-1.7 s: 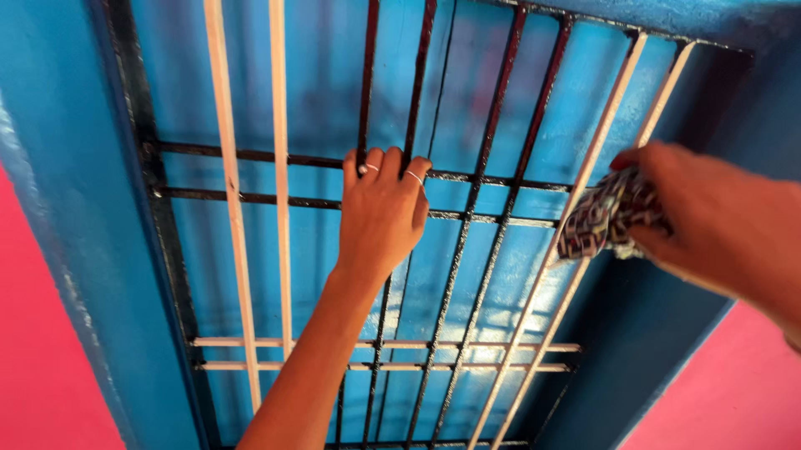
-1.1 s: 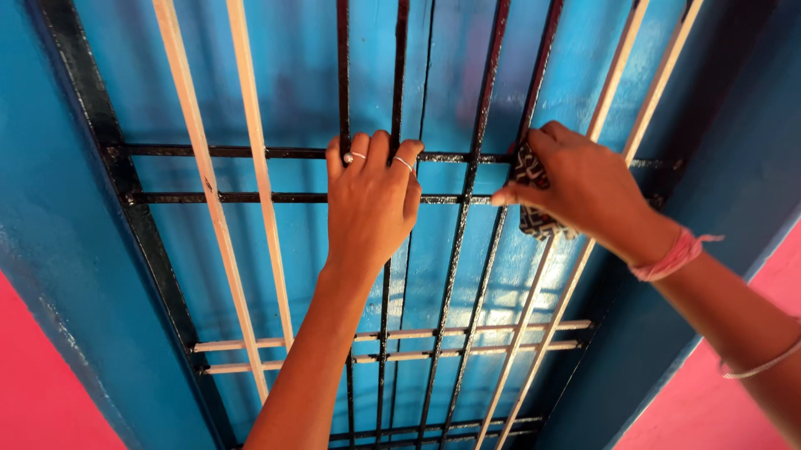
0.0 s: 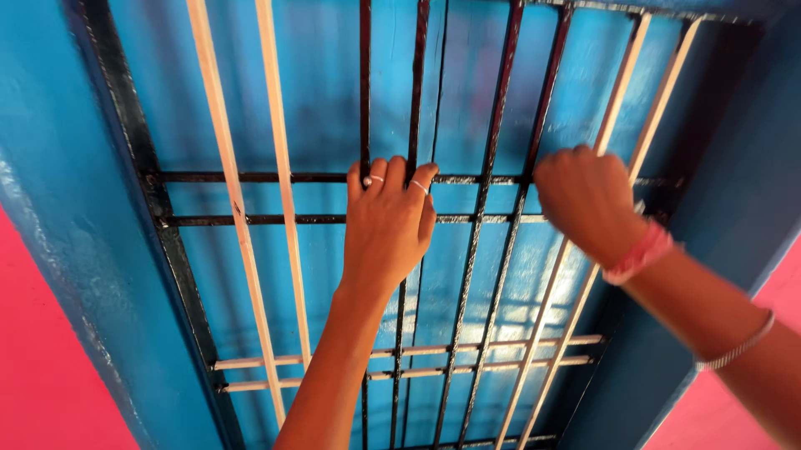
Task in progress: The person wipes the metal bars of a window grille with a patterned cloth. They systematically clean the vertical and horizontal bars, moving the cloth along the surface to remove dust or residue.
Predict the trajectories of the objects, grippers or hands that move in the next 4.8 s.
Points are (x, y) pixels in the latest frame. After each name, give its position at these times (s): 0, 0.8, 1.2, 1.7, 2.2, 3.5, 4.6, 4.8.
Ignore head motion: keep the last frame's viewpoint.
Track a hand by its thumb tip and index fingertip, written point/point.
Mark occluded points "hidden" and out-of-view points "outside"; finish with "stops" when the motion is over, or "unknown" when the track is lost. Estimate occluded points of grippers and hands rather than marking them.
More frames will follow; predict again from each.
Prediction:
patterned cloth: hidden (587, 238) (575, 234) (558, 227) (530, 213) (531, 224) (534, 240) (536, 224)
right hand: (561, 183)/(565, 185) (562, 186)/(566, 193) (549, 193)/(550, 184) (544, 213)/(539, 163) (515, 182)/(506, 150) (536, 245)/(541, 172) (529, 251)/(529, 205) (538, 260)/(532, 204)

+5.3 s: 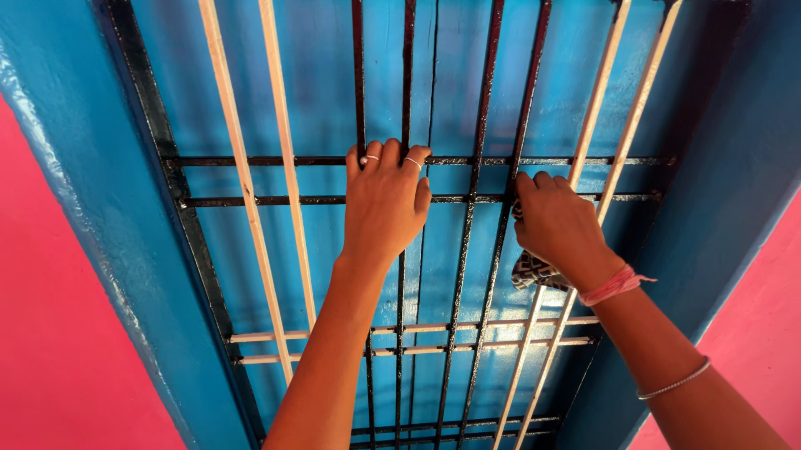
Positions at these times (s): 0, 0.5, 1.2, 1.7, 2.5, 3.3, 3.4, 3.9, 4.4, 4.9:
patterned cloth: (534, 260) (514, 236) (508, 251) (505, 251) (476, 231) (546, 190) (518, 173) (484, 217) (478, 206) (475, 211)
right hand: (524, 221)/(526, 189) (520, 226)/(518, 190) (505, 219)/(499, 184) (506, 246)/(520, 182) (453, 255)/(483, 196) (557, 195)/(549, 158) (527, 177)/(526, 146) (462, 282)/(487, 190) (480, 231)/(489, 189) (486, 224)/(489, 183)

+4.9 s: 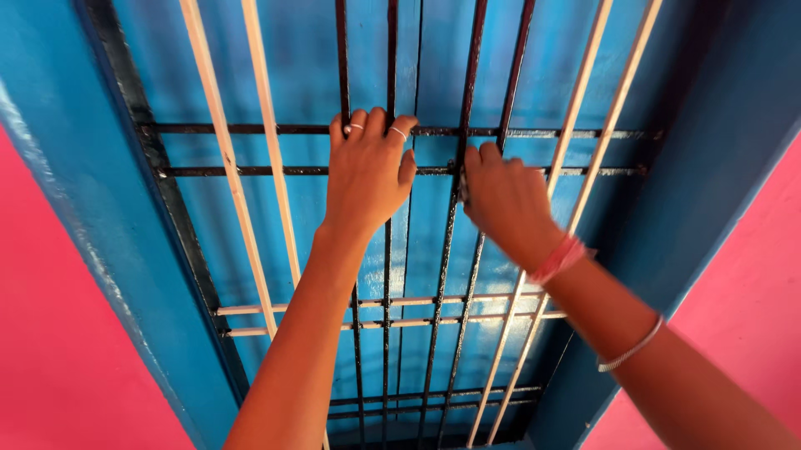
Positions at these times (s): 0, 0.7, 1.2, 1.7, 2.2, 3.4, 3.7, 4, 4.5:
patterned cloth: (464, 186) (470, 193) (471, 157) (459, 189) (484, 207) (475, 157) (473, 161) (472, 165) (477, 178)
right hand: (475, 199)/(479, 157) (469, 206)/(482, 171) (479, 211)/(480, 157) (473, 215)/(485, 171) (488, 232)/(498, 163) (460, 171)/(498, 133) (489, 166)/(504, 133) (499, 153)/(507, 133) (482, 213)/(474, 144)

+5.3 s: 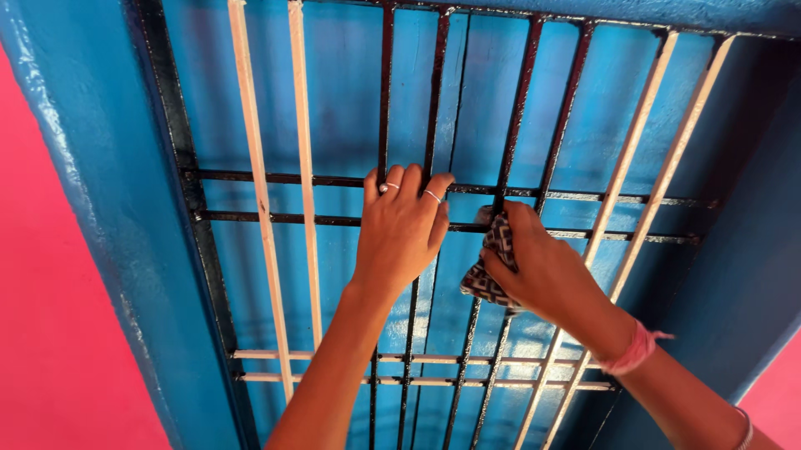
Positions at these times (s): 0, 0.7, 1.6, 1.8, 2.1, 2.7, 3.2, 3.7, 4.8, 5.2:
patterned cloth: (492, 262) (459, 204) (473, 244) (454, 212) (464, 201) (450, 190) (452, 218) (441, 228) (460, 227) (467, 209)
left hand: (442, 201)/(446, 177) (463, 237)/(446, 152) (453, 241)/(448, 157) (452, 241)/(450, 157) (420, 227)/(399, 179) (418, 185)/(382, 166) (414, 185)/(383, 168) (399, 176)/(378, 172) (396, 178)/(381, 167) (400, 179)/(384, 167)
right hand: (482, 251)/(503, 207) (492, 222)/(480, 179) (446, 242)/(461, 176) (454, 235)/(461, 179) (464, 226)/(456, 173) (454, 219)/(447, 181) (448, 243)/(458, 185) (437, 269)/(434, 184) (453, 270)/(446, 231) (481, 274)/(470, 222)

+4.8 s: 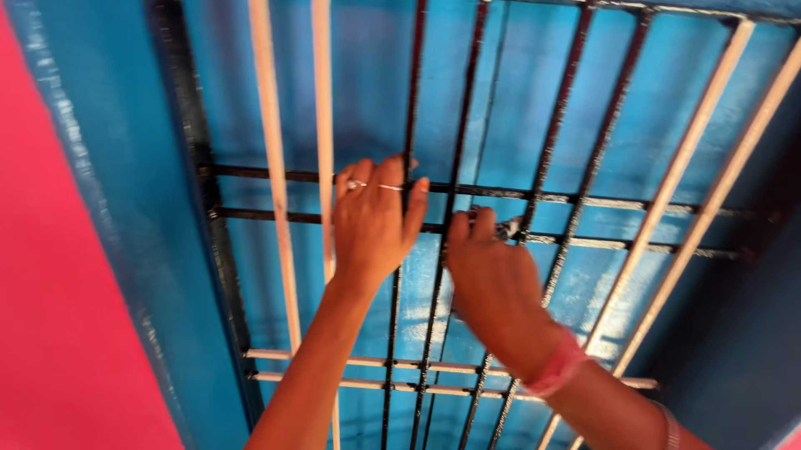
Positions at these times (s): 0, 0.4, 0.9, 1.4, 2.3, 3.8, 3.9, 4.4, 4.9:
patterned cloth: (488, 230) (495, 211) (496, 230) (491, 240) (474, 277) (453, 188) (452, 189) (458, 188) (460, 160)
left hand: (423, 178)/(407, 165) (427, 179)/(411, 165) (422, 178)/(408, 165) (424, 177)/(409, 165) (425, 181)/(408, 163) (421, 185)/(408, 163) (424, 184)/(410, 165) (423, 186)/(406, 165) (426, 199)/(404, 159)
right hand: (479, 275)/(472, 234) (509, 280)/(499, 225) (504, 276)/(490, 219) (499, 299)/(485, 222) (472, 302)/(459, 213) (441, 188)/(473, 151) (431, 175)/(474, 163) (466, 205)/(473, 161) (454, 141)/(435, 111)

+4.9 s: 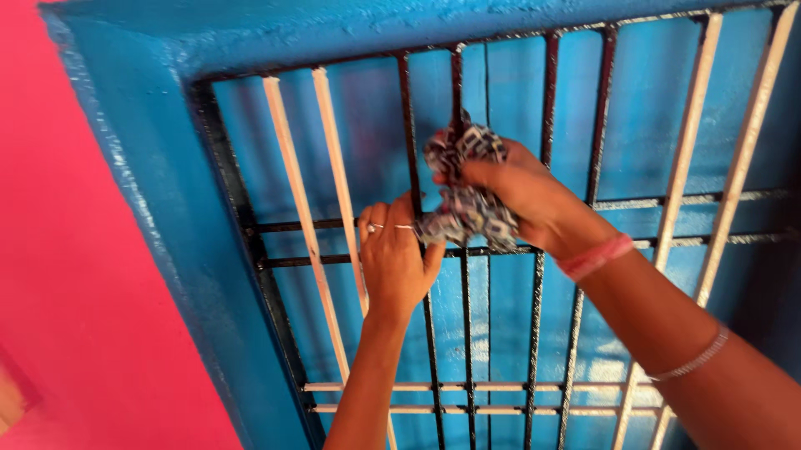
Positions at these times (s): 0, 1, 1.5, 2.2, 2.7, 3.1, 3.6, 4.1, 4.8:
patterned cloth: (467, 188) (498, 233) (494, 222) (564, 239) (634, 266) (582, 233) (578, 264) (580, 306) (579, 305)
left hand: (442, 228)/(416, 195) (432, 214)/(416, 200) (437, 219)/(411, 199) (435, 214)/(415, 196) (434, 214)/(413, 198) (436, 216)/(416, 197) (438, 216)/(417, 197) (435, 215)/(416, 199) (500, 330)/(459, 270)
right hand: (457, 172)/(438, 147) (485, 218)/(460, 181) (532, 228)/(497, 201) (538, 203)/(516, 186) (629, 279)/(602, 231) (578, 241)/(565, 190) (576, 246)/(556, 194) (567, 278)/(552, 217) (557, 277)/(551, 237)

